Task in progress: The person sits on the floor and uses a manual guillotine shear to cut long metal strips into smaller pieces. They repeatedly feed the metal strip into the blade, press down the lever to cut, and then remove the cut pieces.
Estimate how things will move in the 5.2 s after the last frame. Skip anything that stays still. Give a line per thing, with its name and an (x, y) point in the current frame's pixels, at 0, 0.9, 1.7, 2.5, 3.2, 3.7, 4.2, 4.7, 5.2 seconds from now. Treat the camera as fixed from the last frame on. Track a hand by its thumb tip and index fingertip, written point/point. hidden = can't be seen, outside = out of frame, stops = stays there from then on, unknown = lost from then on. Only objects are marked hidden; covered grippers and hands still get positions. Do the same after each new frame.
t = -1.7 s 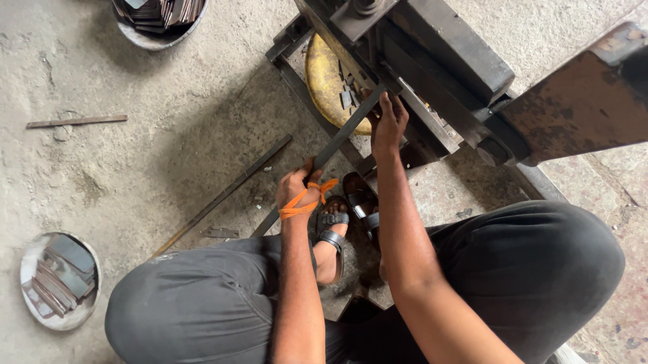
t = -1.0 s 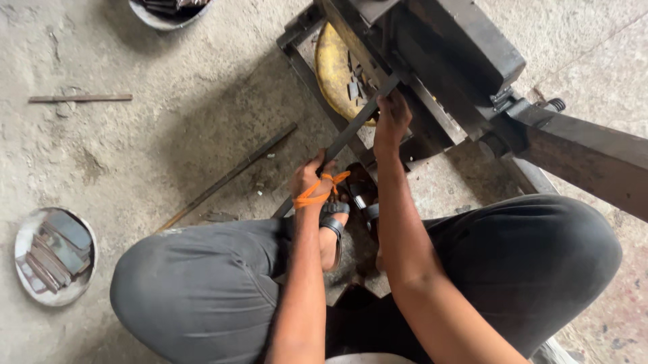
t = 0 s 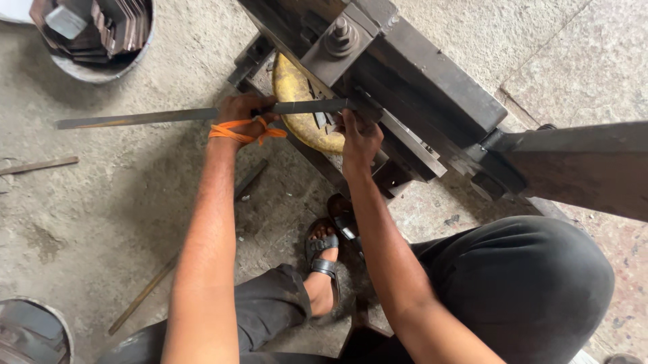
long flat dark metal strip: (208, 114) (207, 118) (273, 180) (297, 177) (295, 193) (293, 191) (308, 190) (250, 135) (222, 116)
left hand: (279, 118)/(276, 100) (279, 119)/(276, 100) (283, 180)/(278, 173) (284, 203)/(273, 191) (295, 203)/(283, 194) (293, 201)/(281, 191) (307, 199)/(296, 188) (281, 138)/(273, 122) (268, 120)/(264, 103)
right hand: (346, 112)/(347, 108) (346, 110)/(348, 106) (328, 131)/(329, 127) (355, 117)/(350, 111) (356, 112)/(346, 109) (353, 110)/(340, 109) (339, 132)/(342, 120) (349, 122)/(350, 114) (341, 109)/(344, 106)

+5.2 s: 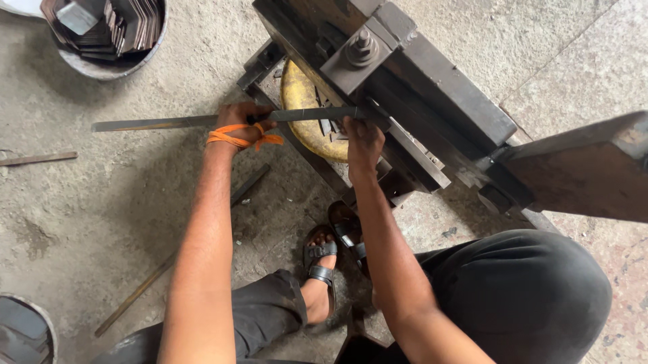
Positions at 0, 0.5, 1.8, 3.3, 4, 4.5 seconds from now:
long flat dark metal strip: (229, 119) (227, 118) (225, 121) (298, 196) (289, 193) (313, 192)
left hand: (275, 126)/(271, 109) (274, 124)/(270, 106) (239, 127)/(233, 119) (310, 191)/(302, 177) (305, 189)/(296, 175) (310, 204)/(302, 191)
right hand: (346, 119)/(349, 116) (345, 116)/(349, 114) (342, 110)/(342, 110) (367, 117)/(354, 115) (351, 123)/(347, 113) (354, 131)/(353, 122)

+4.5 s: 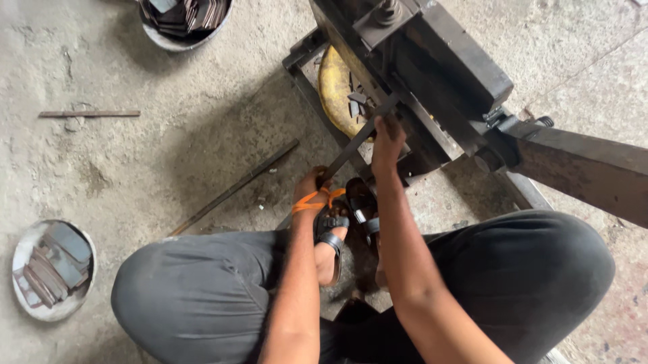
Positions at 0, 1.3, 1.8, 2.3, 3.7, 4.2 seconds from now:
long flat dark metal strip: (334, 167) (285, 91) (284, 91) (282, 91) (275, 90) (303, 142)
left hand: (331, 179)/(325, 165) (313, 99)/(319, 90) (314, 100)/(319, 90) (311, 100)/(317, 90) (265, 96)/(265, 86) (288, 154)/(286, 144)
right hand: (380, 114)/(380, 106) (387, 103)/(387, 101) (388, 104)/(387, 103) (387, 104)/(386, 101) (372, 94)/(369, 93) (385, 112)/(384, 109)

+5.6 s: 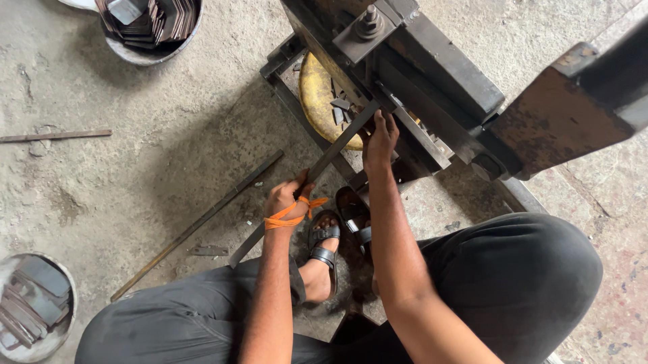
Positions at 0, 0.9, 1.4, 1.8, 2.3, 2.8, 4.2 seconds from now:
long flat dark metal strip: (305, 183) (313, 177) (303, 118) (282, 103) (279, 102) (277, 102) (311, 155)
left hand: (311, 184)/(307, 169) (319, 183)/(311, 169) (307, 130)/(303, 116) (304, 116)/(299, 103) (304, 113)/(298, 99) (302, 111)/(296, 98) (299, 167)/(297, 159)
right hand: (380, 108)/(372, 101) (369, 116)/(369, 102) (374, 119)/(383, 111) (369, 105)/(369, 102) (368, 102)/(365, 101) (367, 101)/(364, 100) (358, 126)/(356, 125)

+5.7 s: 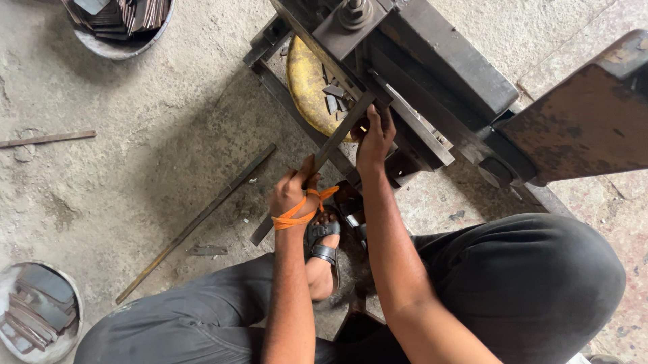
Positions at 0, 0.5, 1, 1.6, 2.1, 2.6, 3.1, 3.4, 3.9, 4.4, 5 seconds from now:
long flat dark metal strip: (313, 168) (309, 164) (319, 166) (306, 111) (286, 95) (285, 96) (279, 91) (277, 92) (301, 140) (319, 149) (319, 149)
left hand: (316, 174)/(310, 156) (307, 172)/(305, 151) (315, 182)/(308, 161) (303, 122)/(302, 109) (303, 104)/(298, 91) (302, 106)/(297, 92) (301, 103)/(296, 87) (302, 103)/(299, 89) (284, 156)/(279, 153) (308, 170)/(303, 151) (313, 169)/(307, 151)
right hand: (372, 107)/(367, 103) (369, 108)/(366, 102) (362, 119)/(360, 109) (364, 113)/(370, 104) (361, 98)/(358, 96) (360, 96)/(357, 96) (360, 94)/(356, 95) (353, 90)/(355, 84) (363, 112)/(366, 107) (377, 107)/(379, 96) (369, 102)/(365, 98)

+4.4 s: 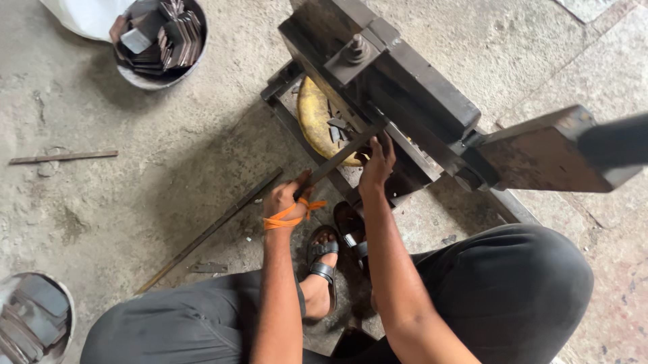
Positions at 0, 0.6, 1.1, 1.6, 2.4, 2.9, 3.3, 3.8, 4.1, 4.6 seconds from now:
long flat dark metal strip: (322, 172) (322, 171) (324, 168) (331, 163) (322, 121) (318, 119) (317, 119) (318, 119) (334, 146) (356, 150)
left hand: (311, 189)/(308, 172) (315, 188)/(311, 172) (315, 188)/(312, 173) (310, 192)/(308, 170) (316, 128)/(315, 117) (316, 126)/(314, 115) (315, 127)/(312, 115) (314, 126)/(310, 119) (315, 161)/(320, 147) (343, 169)/(347, 146)
right hand: (374, 138)/(376, 129) (367, 133)/(364, 130) (367, 133)/(365, 128) (362, 141)/(370, 132) (369, 131)/(367, 129) (369, 129)/(363, 129) (367, 128)/(362, 127) (359, 125)/(357, 125) (366, 137)/(364, 135) (379, 140)/(378, 134)

